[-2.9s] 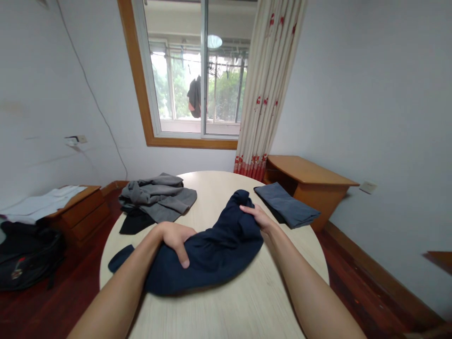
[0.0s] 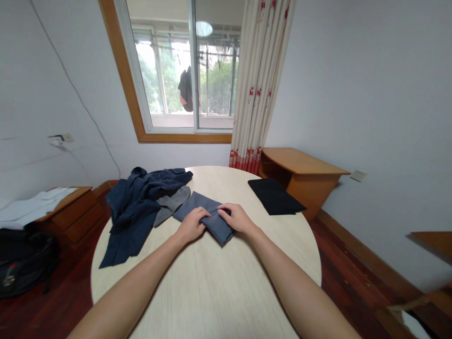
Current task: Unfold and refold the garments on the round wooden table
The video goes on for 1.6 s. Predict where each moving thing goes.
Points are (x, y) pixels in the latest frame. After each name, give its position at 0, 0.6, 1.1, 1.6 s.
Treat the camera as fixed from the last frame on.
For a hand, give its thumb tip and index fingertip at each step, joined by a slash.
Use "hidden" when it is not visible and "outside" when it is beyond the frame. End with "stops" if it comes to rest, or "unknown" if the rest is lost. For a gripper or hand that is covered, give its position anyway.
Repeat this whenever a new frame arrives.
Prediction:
left hand: (205, 223)/(213, 219) (199, 205)/(200, 208) unknown
right hand: (219, 211)/(215, 211) (228, 199)/(223, 203) (216, 212)/(215, 209) (235, 197)/(237, 194)

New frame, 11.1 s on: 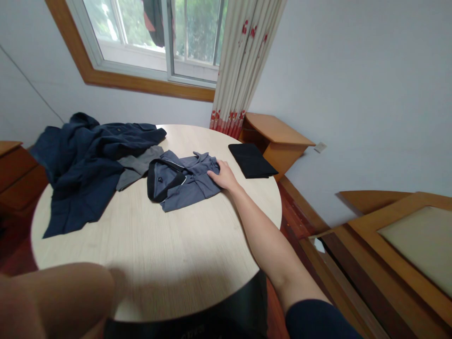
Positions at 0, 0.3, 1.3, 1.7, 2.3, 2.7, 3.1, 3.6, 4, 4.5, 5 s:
blue-gray polo shirt with black collar: (185, 180) (185, 180) (185, 180) (185, 181) (188, 181) (190, 182) (190, 181) (192, 171) (170, 170) (169, 179) (189, 175)
right hand: (208, 172)/(213, 161) (208, 172)/(213, 161) (208, 172)/(213, 161) (208, 172)/(213, 161) (213, 168)/(216, 157) (207, 173)/(208, 164) (211, 171)/(208, 169) (254, 151)/(250, 148) (221, 163)/(219, 156) (202, 191)/(200, 186) (216, 166)/(217, 162)

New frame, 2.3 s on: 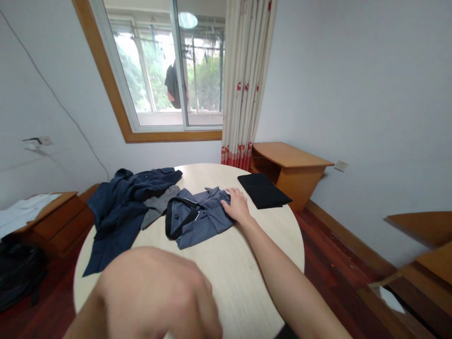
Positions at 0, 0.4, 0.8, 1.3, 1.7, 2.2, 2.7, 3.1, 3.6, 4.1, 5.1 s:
blue-gray polo shirt with black collar: (201, 216) (203, 216) (202, 216) (201, 207) (184, 208) (183, 216) (200, 210) (201, 211) (148, 153) (133, 186) (121, 196)
black polo shirt: (263, 190) (263, 190) (263, 190) (263, 190) (263, 190) (263, 190) (263, 190) (263, 190) (263, 190) (263, 190) (216, 216)
left hand: outside (200, 230)/(200, 210) (198, 226)/(194, 223) (147, 193)/(146, 196) (135, 190)/(138, 195) (128, 191)/(137, 196) (185, 211)/(181, 197) (189, 223)/(188, 210) (126, 167)/(120, 152) (149, 193)/(141, 180) (200, 229)/(198, 208)
right hand: (223, 201)/(225, 191) (218, 206)/(219, 198) (222, 204)/(219, 203) (258, 183)/(255, 180) (230, 196)/(228, 190) (213, 225)/(211, 220) (226, 199)/(227, 195) (219, 219)/(218, 205) (189, 162)/(191, 151) (233, 188)/(235, 183) (217, 207)/(213, 203)

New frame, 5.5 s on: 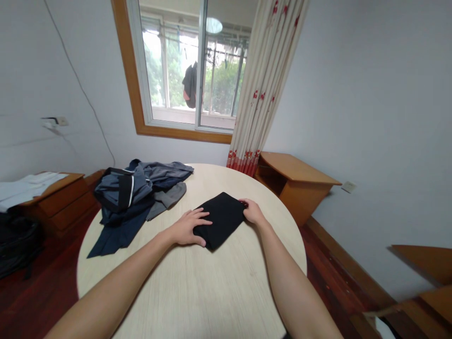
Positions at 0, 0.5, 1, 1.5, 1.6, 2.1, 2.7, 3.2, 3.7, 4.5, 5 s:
black polo shirt: (220, 220) (210, 229) (210, 255) (211, 256) (210, 256) (211, 241) (210, 248) (209, 248) (213, 232) (212, 232) (216, 228)
left hand: (205, 246)/(212, 224) (193, 207)/(196, 209) (185, 220)/(194, 211) (176, 237)/(192, 232) (183, 235)/(191, 237) (175, 189)/(174, 187) (197, 228)/(193, 220) (189, 221)/(186, 224) (160, 184)/(159, 187) (196, 234)/(198, 219) (196, 234)/(198, 220)
right hand: (245, 211)/(236, 202) (239, 203)/(235, 201) (231, 214)/(226, 207) (235, 228)/(219, 216) (228, 229)/(220, 224) (248, 191)/(246, 194) (216, 216)/(218, 218) (211, 231)/(213, 228) (224, 223)/(226, 211) (234, 202)/(231, 203) unknown

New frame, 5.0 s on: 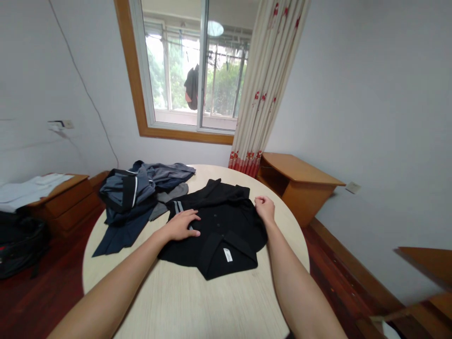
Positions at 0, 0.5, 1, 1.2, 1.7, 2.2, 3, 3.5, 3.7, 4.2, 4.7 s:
black polo shirt: (217, 227) (216, 226) (214, 230) (217, 229) (215, 221) (206, 219) (202, 252) (199, 248) (200, 245) (204, 246) (204, 252)
left hand: (198, 234)/(200, 220) (200, 232)/(198, 226) (197, 229)/(199, 222) (197, 228)/(198, 225) (195, 203)/(193, 205) (183, 194)/(181, 191) (206, 223)/(209, 220) (207, 228)/(205, 212) (203, 225)/(200, 210) (190, 214)/(184, 202) (185, 193)/(187, 196)

